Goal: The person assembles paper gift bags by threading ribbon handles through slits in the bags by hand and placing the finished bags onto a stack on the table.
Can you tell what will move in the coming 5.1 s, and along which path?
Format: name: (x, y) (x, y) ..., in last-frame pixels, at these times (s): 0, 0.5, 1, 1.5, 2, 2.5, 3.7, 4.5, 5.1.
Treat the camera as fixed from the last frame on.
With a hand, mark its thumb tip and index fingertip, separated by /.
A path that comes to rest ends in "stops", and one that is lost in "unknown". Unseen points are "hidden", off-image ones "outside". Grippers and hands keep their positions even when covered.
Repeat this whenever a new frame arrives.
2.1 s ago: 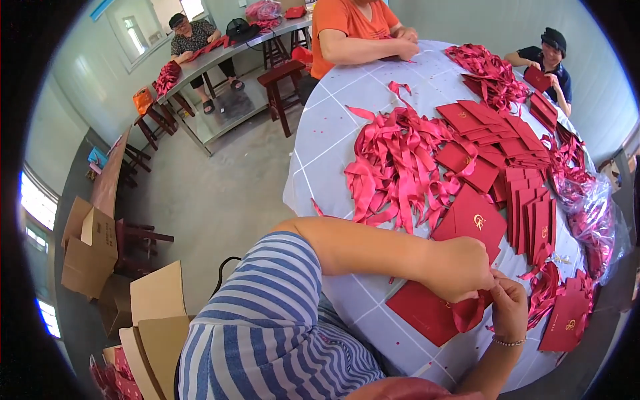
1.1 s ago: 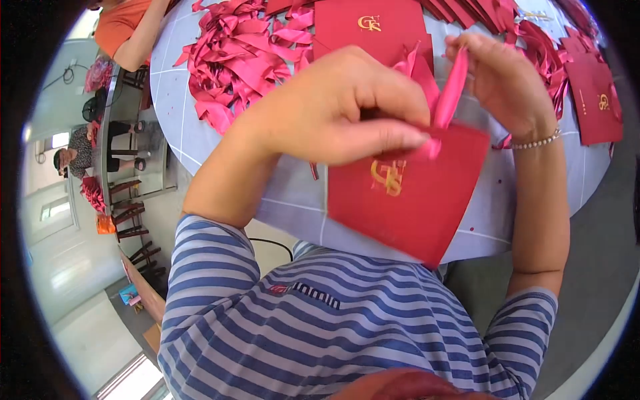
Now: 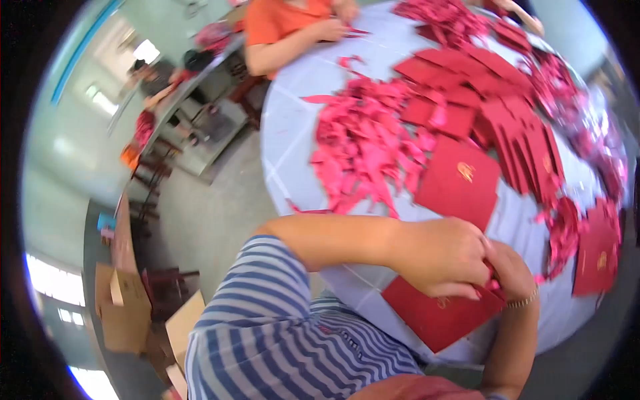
red paper gift bag with gold logo: (442, 308) (444, 297) (434, 295) (443, 284) (443, 281) (470, 270) (499, 219) (498, 221) (500, 224)
pink satin ribbon handle: (493, 285) (499, 269) (492, 249) (485, 231) (488, 243) (501, 226) (519, 185) (506, 185) (508, 189)
stack of red gift bags with ribbon handles: (598, 252) (598, 252) (598, 252) (598, 252) (598, 252) (598, 252) (599, 242) (597, 237) (607, 224)
left hand: (470, 298)/(463, 282) (475, 291)/(475, 276) (471, 289)/(466, 277) (479, 271)/(470, 260) (479, 263)/(467, 250) (479, 243)/(472, 234) (490, 215)/(492, 209) (473, 211)/(478, 203) (477, 216)/(481, 207)
right hand: (485, 237)/(464, 245) (485, 244)/(485, 240) (474, 243)/(469, 239) (487, 231)/(488, 229) (496, 220)/(501, 215) (515, 199)/(521, 188) (616, 242)/(624, 234) (602, 240)/(601, 243) (612, 228)/(618, 237)

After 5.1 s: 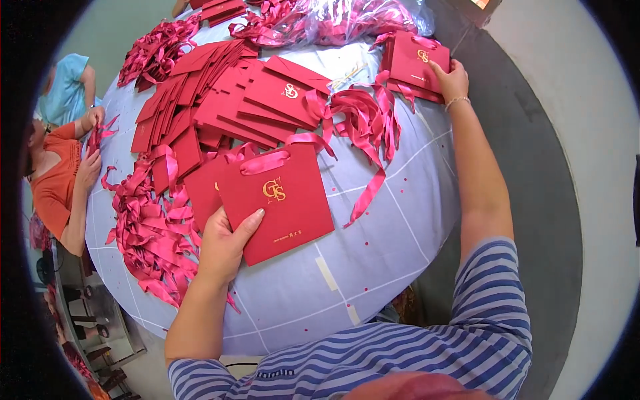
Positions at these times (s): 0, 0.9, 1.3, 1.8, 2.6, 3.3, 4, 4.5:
red paper gift bag with gold logo: (277, 202) (264, 205) (391, 79) (418, 88) (414, 66) (413, 85) stops
red paper gift bag with gold logo: (204, 188) (204, 188) (204, 188) (204, 188) (204, 188) (204, 188) (231, 211) (261, 248)
pink satin ribbon handle: (264, 162) (246, 158) (391, 32) (425, 62) (423, 47) (425, 52) (427, 58) (427, 58)
stack of red gift bags with ribbon handles: (417, 66) (397, 47) stops
small bunch of pink ribbons: (364, 120) (357, 210) (320, 177) stops
left hand: (258, 214)/(259, 200) (252, 212)/(250, 190) (262, 220)/(265, 203) (270, 225)/(276, 218) (267, 226)/(273, 218) (248, 205)/(253, 194) (223, 200)/(208, 182) (245, 230)/(228, 194)
right hand: (426, 64)/(440, 63) (334, 169)/(322, 162) (437, 77)/(431, 66) (418, 102)/(448, 83) (414, 74)/(438, 60) (400, 86)/(402, 77) (279, 225)/(255, 189) (299, 234)/(296, 216)

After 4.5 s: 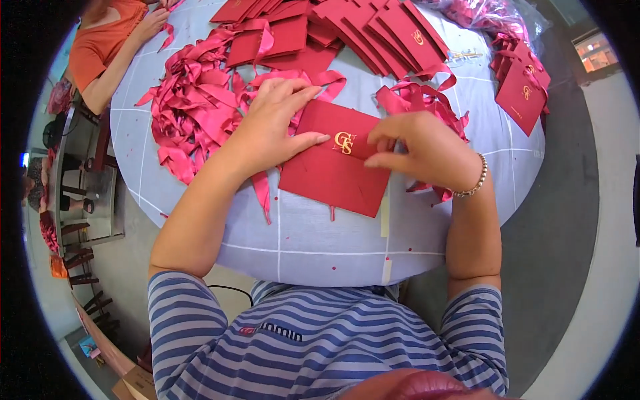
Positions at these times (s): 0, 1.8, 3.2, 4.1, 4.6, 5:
red paper gift bag with gold logo: (337, 158) (343, 162) (340, 163) (343, 181) (344, 172) (351, 177)
pink satin ribbon handle: hidden (373, 74) (365, 127) (362, 135) (344, 145) (351, 137)
left hand: (317, 135)/(318, 92) (316, 96)/(329, 89) (324, 144)/(323, 106) (326, 162)/(328, 126) (329, 147)/(331, 115) (329, 139)/(330, 130)
right hand: (379, 163)/(383, 145) (437, 78)/(434, 69) (360, 129)/(362, 125) (356, 139)/(361, 137) (347, 144)/(348, 140) (344, 140)/(340, 131)

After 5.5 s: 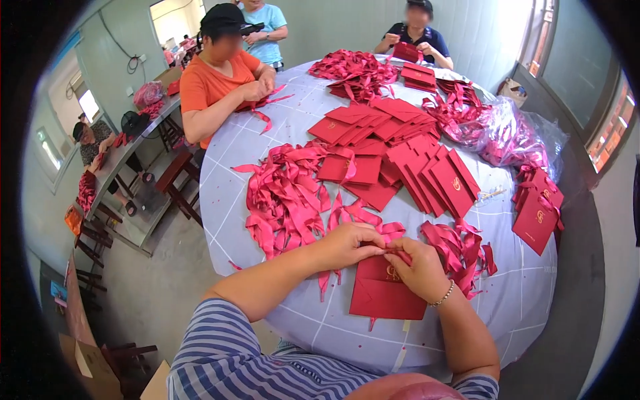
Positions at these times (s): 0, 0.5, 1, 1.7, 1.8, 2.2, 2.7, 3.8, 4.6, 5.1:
red paper gift bag with gold logo: (388, 285) (390, 280) (389, 289) (389, 276) (388, 278) (390, 276) (383, 286) (398, 287) (402, 309) (394, 295)
pink satin ribbon handle: (402, 256) (404, 254) (399, 256) (400, 251) (400, 253) (404, 248) (389, 248) (404, 257) (419, 303) (393, 259)
left hand: (380, 254)/(382, 248) (383, 255)/(390, 236) (380, 261)/(385, 246) (374, 238)/(382, 235) (374, 240)/(382, 237) (377, 243)/(383, 237) (380, 251)/(382, 247) (383, 263)/(389, 248) (392, 282)/(410, 271) (383, 269)/(394, 246)
right hand: (391, 257)/(392, 250) (398, 252)/(401, 249) (400, 256)/(403, 254) (399, 251)/(400, 249) (397, 252)/(398, 251) (394, 248)/(397, 246) (393, 256)/(395, 256) (396, 259)/(403, 252) (404, 267)/(404, 274) (413, 237)/(420, 228)

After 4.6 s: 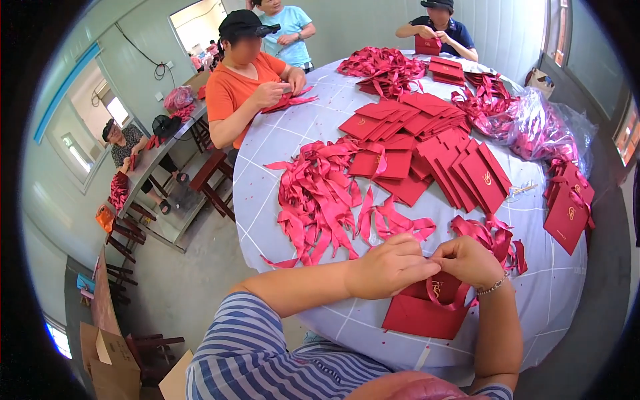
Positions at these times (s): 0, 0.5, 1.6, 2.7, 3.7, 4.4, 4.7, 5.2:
red paper gift bag with gold logo: (428, 305) (421, 291) (406, 270) (415, 268) (412, 265) (410, 277) (412, 264) (410, 276)
pink satin ribbon handle: (445, 300) (421, 254) (435, 227) (455, 227) (426, 242) (425, 254) (418, 245) (418, 250)
left hand: (419, 277)/(436, 265) (411, 264)/(422, 241) (401, 228)/(384, 234) (414, 238)/(409, 232) (421, 240)/(414, 230) (421, 245)/(419, 241) (411, 230)/(412, 227) (417, 240)/(414, 235)
right hand: (432, 263)/(432, 270) (441, 231)/(448, 222) (480, 208)/(479, 200) (493, 202)/(496, 197) (435, 243)/(436, 238) (438, 243)/(440, 244) (437, 236)/(437, 232) (433, 240)/(436, 240)

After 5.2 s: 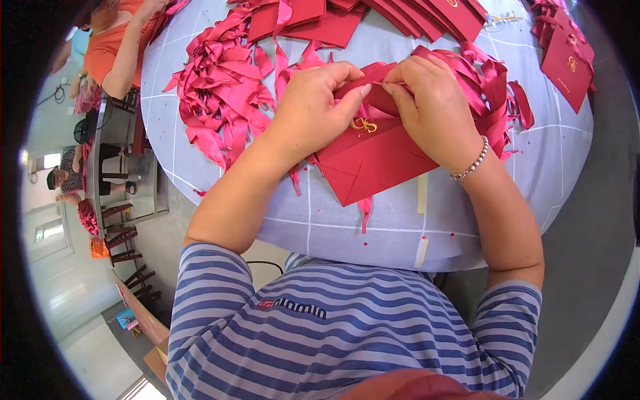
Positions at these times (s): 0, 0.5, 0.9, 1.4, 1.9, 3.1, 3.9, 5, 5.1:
red paper gift bag with gold logo: (372, 145) (372, 158) (372, 150) (398, 184) (407, 184) (388, 180) (387, 191) (354, 172) (354, 172)
pink satin ribbon handle: (372, 105) (374, 102) (375, 124) (418, 190) (405, 162) (393, 152) (406, 154) (293, 140) (293, 140)
left hand: (366, 91)/(360, 86) (373, 99)/(371, 90) (369, 107)/(369, 94) (382, 158)/(394, 154) (384, 166)/(399, 159) (371, 162)/(390, 137) (402, 158)/(397, 141) (316, 70)/(323, 64) (339, 94)/(337, 81)
right hand: (390, 87)/(395, 85) (390, 97)/(390, 88) (392, 99)/(397, 90) (412, 146)/(415, 142) (380, 68)/(370, 95) (388, 60)/(395, 82) (386, 57)/(395, 80) (429, 66)/(441, 54) (435, 62)/(448, 56)

